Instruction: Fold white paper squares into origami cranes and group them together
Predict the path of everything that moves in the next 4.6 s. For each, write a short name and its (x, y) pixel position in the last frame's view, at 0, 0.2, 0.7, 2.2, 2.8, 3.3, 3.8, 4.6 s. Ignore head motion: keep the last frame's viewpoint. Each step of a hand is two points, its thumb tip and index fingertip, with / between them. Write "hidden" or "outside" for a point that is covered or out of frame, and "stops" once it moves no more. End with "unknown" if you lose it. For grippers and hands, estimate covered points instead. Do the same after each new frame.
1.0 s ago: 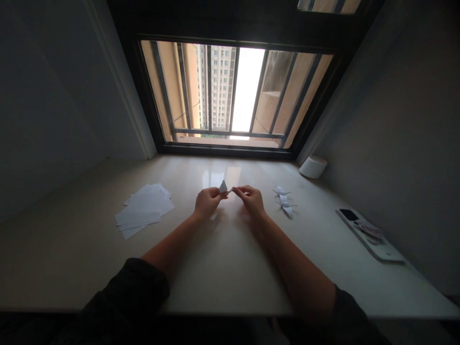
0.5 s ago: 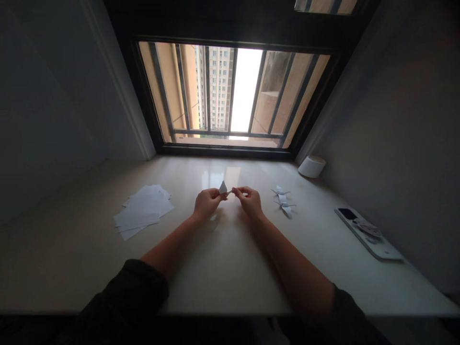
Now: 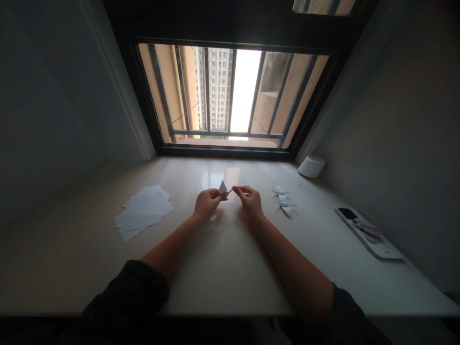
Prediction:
left hand: (228, 195)/(227, 196) (229, 195)/(228, 196) (232, 199)/(229, 198) (222, 187)/(224, 189) (217, 184)/(218, 186) (219, 186)/(220, 188) (224, 189)/(223, 184) (223, 188)/(222, 187)
right hand: (235, 187)/(233, 189) (237, 186)/(234, 189) (228, 192)/(228, 193) (224, 196)/(222, 198) stops

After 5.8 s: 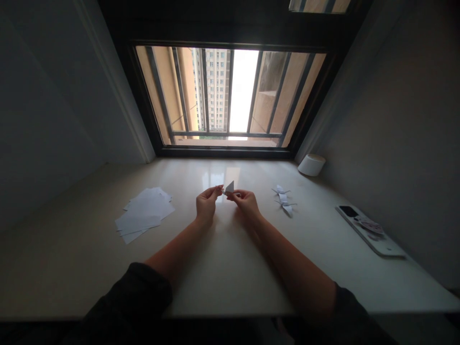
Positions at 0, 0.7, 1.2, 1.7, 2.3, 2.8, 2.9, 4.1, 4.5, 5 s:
left hand: (221, 187)/(221, 186) (223, 188)/(223, 187) (225, 190)/(225, 186) (221, 187)/(221, 184) (223, 189)/(223, 185) (230, 195)/(227, 188) (230, 195)/(227, 187) (225, 190)/(226, 189) (223, 188)/(224, 190) (221, 186)/(224, 189)
right hand: (227, 193)/(227, 195) (226, 196)/(227, 196) (227, 194)/(228, 195) (233, 188)/(229, 188) (231, 191)/(228, 189) (234, 189)/(233, 189) (232, 190)/(231, 190) (231, 189)/(229, 191) (233, 187)/(229, 190) (235, 186)/(230, 189)

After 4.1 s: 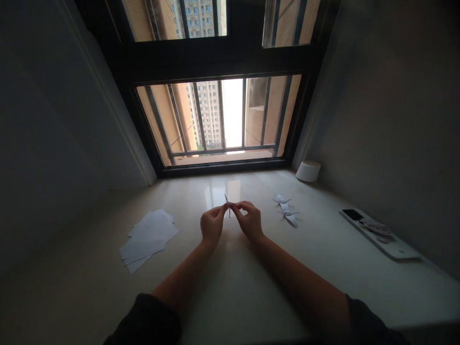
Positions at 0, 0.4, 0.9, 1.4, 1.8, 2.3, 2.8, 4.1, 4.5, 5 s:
left hand: (227, 206)/(228, 206) (225, 205)/(226, 206) (223, 203)/(226, 206) (221, 201)/(226, 204) (221, 202)/(225, 207) (230, 207)/(228, 217) (227, 205)/(229, 214) (222, 201)/(227, 214) (226, 203)/(228, 205) (227, 205)/(230, 208)

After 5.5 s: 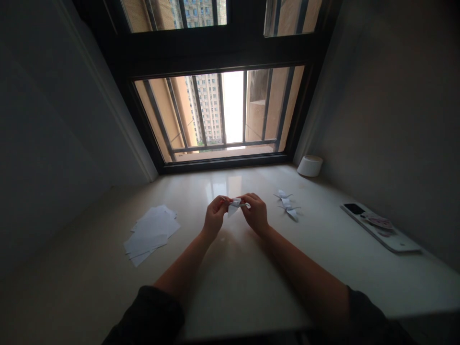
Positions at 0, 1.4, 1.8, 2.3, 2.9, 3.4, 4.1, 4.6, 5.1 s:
white origami crane: (234, 205) (228, 199) (231, 198) (232, 195) (230, 199) stops
right hand: (241, 201)/(235, 202) (236, 196)/(231, 210) (230, 203)/(230, 209) (232, 201)/(231, 208) (230, 204)/(230, 210) (227, 207)/(229, 213) (229, 205)/(230, 209) (228, 207)/(231, 210) (228, 208)/(228, 207)

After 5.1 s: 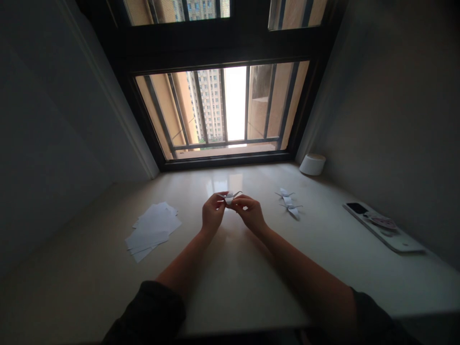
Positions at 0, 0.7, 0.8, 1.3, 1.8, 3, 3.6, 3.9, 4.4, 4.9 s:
white origami crane: (229, 199) (230, 199) (230, 199) (233, 199) (290, 201) (289, 196) stops
left hand: (227, 202)/(228, 194) (229, 201)/(227, 194) (229, 201)/(227, 195) (231, 203)/(224, 190) (235, 207)/(232, 197) (236, 207)/(234, 200) (236, 207)/(234, 200) (235, 204)/(234, 199) (224, 201)/(223, 198) (164, 234)/(157, 220)
right hand: (229, 205)/(229, 205) (241, 194)/(240, 192) (240, 195)/(240, 194) (244, 195)/(244, 195) (304, 199)/(304, 198) (294, 194)/(294, 195) (293, 191)/(293, 189) (282, 182)/(280, 182) (234, 208)/(230, 208) (231, 215)/(228, 214)

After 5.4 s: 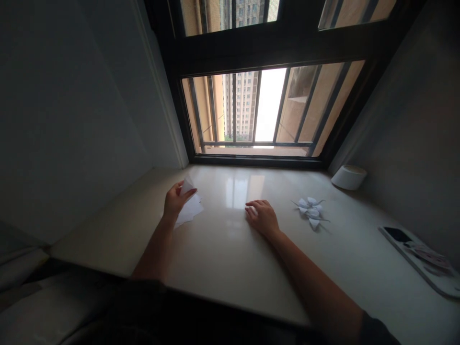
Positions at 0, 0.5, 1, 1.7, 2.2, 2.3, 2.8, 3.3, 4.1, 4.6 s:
white paper square: (187, 188) (236, 194) (248, 196) (248, 196) (246, 194) (247, 193) (250, 197) (248, 199) stops
left hand: (197, 190)/(190, 183) (245, 191)/(242, 191) (246, 196)/(242, 191) (243, 191)/(244, 194) (240, 191)/(238, 191) (242, 193)/(241, 193) (249, 197)/(248, 194) stops
right hand: (248, 208)/(245, 206) (247, 203)/(247, 199) (258, 197)/(257, 193) (256, 197)/(257, 193) (253, 203)/(257, 203) (257, 198)/(259, 201) (256, 197)/(260, 200) (255, 198)/(255, 193) stops

